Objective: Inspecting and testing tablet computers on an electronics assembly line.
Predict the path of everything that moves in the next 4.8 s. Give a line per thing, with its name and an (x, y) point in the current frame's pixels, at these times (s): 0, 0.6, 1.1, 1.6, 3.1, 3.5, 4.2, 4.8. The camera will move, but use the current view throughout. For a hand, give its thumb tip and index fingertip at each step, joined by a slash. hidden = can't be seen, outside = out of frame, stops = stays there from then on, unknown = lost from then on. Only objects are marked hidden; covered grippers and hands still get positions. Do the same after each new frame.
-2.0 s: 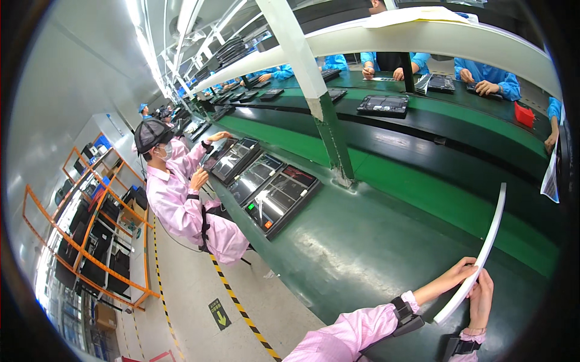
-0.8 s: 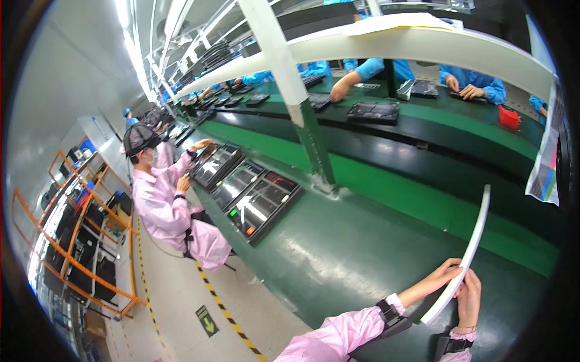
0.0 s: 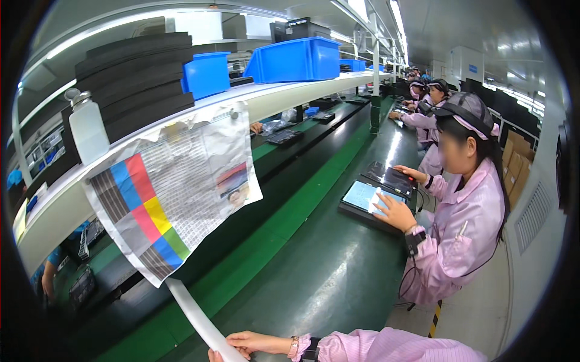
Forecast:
white foam strip: (204, 327) (213, 325) (211, 326) (211, 326) (215, 328) stops

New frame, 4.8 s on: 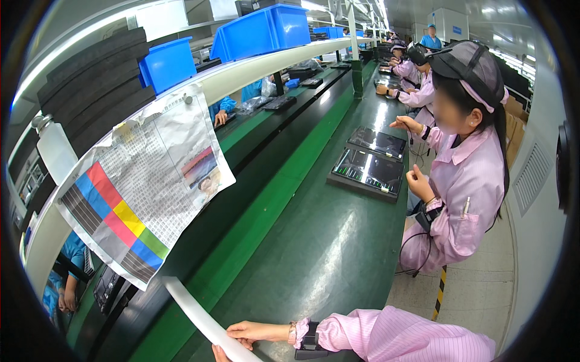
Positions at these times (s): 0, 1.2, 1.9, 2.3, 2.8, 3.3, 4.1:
white foam strip: (206, 324) (190, 352) outside stops
black tablet: (368, 170) (368, 170) (323, 265) outside outside outside outside
black tablet: (378, 143) (378, 143) (349, 214) (299, 308) (289, 323) (301, 324) (301, 324)
black foam tray: (364, 187) (364, 187) (338, 236) (275, 340) (275, 352) (343, 353) (343, 353)
left hand: (218, 349)/(227, 342) outside (305, 358)/(273, 347) outside outside outside outside
right hand: (228, 336)/(226, 343) (327, 309)/(317, 308) (354, 185)/(355, 199) (313, 276)/(308, 275) (290, 321)/(270, 299) (299, 321)/(282, 300) outside/(284, 351)

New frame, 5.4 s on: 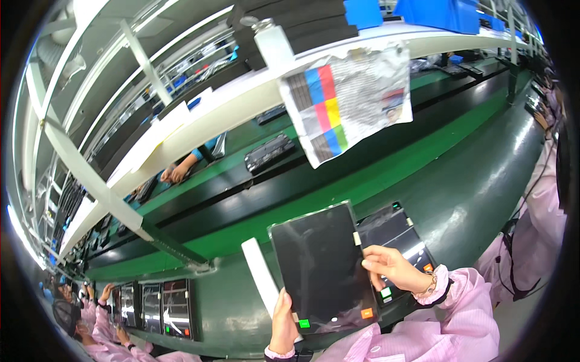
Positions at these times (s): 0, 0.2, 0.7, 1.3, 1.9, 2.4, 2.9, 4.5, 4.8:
black tablet: (322, 269) (336, 274) (346, 285) (347, 217) (343, 160) (342, 163) (358, 186) (365, 196) (361, 199)
left hand: (287, 298)/(293, 286) (297, 302)/(306, 291) (302, 306)/(303, 294) (303, 252)/(310, 237) (334, 227)/(322, 206) (335, 230)/(323, 209) (328, 201)/(327, 193) (354, 281)/(332, 255) (349, 282)/(336, 263)
right hand: (368, 265)/(362, 266) (392, 227)/(379, 211) (397, 231)/(389, 249) (408, 195)/(382, 191) (387, 131)/(371, 135) (387, 135)/(372, 137) (409, 157)/(392, 159) (436, 173)/(413, 172) (433, 174)/(410, 172)

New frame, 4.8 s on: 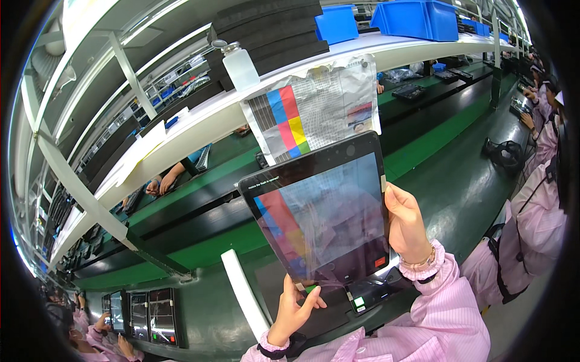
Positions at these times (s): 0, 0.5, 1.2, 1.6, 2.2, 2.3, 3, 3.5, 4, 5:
white foam strip: (246, 297) (246, 297) (246, 297) (246, 297) (246, 297) (246, 297) (240, 301) (319, 266) stops
black tablet: (322, 214) (318, 219) (316, 220) (282, 258) (267, 288) (277, 287) (277, 281) stops
black tablet: (372, 291) (372, 291) (372, 291) (372, 291) (372, 291) (372, 291) (372, 291) (372, 291) (372, 291) (360, 259)
left hand: (317, 293)/(303, 275) (315, 294)/(298, 270) (313, 295)/(295, 269) (284, 288)/(271, 267) (258, 290)/(253, 276) (269, 308)/(253, 293) (265, 343)/(259, 339) (352, 313)/(342, 300) (313, 344)/(287, 329) (312, 344)/(284, 332)
right hand: (391, 190)/(367, 189) (388, 192)/(364, 191) (386, 192)/(363, 192) (358, 222)/(340, 226) (322, 251)/(311, 249) (319, 253)/(309, 254) (403, 234)/(394, 230) (406, 261)/(403, 258) (406, 249)/(406, 256) (399, 241)/(395, 246)

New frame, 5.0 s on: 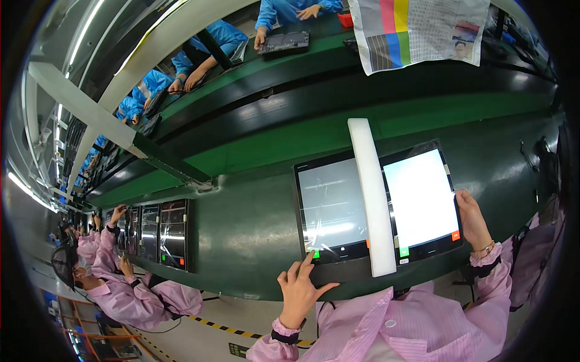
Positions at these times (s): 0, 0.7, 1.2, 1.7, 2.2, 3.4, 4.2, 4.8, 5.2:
black tablet: (421, 202) (455, 184) (445, 194) (389, 221) (397, 237) (408, 79) (428, 121) (451, 140) (427, 136)
left hand: (337, 287)/(312, 269) (331, 281)/(305, 257) (342, 279)/(315, 247) (332, 249)/(342, 233) unknown
right hand: (460, 195)/(453, 198) (494, 195)/(487, 192) (485, 199)/(476, 198) (460, 215)/(445, 205) (442, 195)/(425, 204) (466, 87)/(449, 81) (490, 135)/(471, 125) (514, 166)/(498, 159) (516, 164)/(498, 152)

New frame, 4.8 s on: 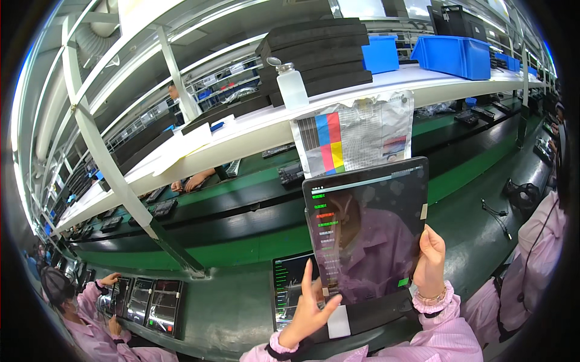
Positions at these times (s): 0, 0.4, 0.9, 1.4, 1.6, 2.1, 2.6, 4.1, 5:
white foam strip: (339, 322) (339, 322) (339, 322) (339, 322) (339, 322) (339, 322) (339, 322) (405, 268) (402, 269)
black tablet: (366, 232) (354, 232) (350, 235) (348, 235) (348, 235) (348, 235) (360, 264) (372, 279) (372, 279)
left hand: (341, 299)/(307, 265) (341, 313)/(306, 280) (338, 316)/(303, 281) (335, 313)/(302, 281) (328, 311)/(301, 282) (331, 311)/(304, 281) (326, 281)/(324, 273) (375, 346)/(382, 331) (356, 335)/(355, 320)
right hand: (428, 232)/(413, 233) (422, 231)/(406, 229) (418, 233)/(400, 231) (416, 232)/(396, 229) (416, 232)/(396, 229) (415, 233)/(396, 232) (412, 258)/(404, 244) (415, 282)/(415, 266) (416, 283)/(414, 269)

